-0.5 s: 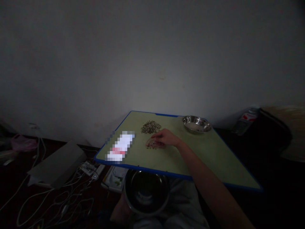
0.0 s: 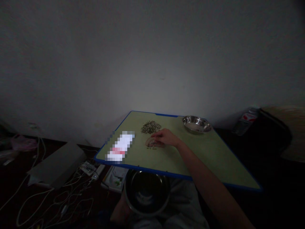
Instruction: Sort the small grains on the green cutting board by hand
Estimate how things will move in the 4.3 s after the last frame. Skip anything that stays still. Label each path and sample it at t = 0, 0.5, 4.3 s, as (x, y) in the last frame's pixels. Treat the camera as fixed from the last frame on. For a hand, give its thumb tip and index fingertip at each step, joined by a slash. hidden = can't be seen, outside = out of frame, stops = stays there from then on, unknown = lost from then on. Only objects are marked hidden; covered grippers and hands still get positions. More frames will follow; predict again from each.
left hand: (138, 182)/(139, 173) (137, 183)/(139, 176) (139, 195)/(137, 181)

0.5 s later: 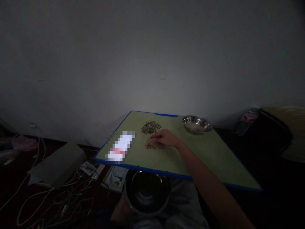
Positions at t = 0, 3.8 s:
left hand: (137, 183)/(140, 176) (139, 195)/(137, 181)

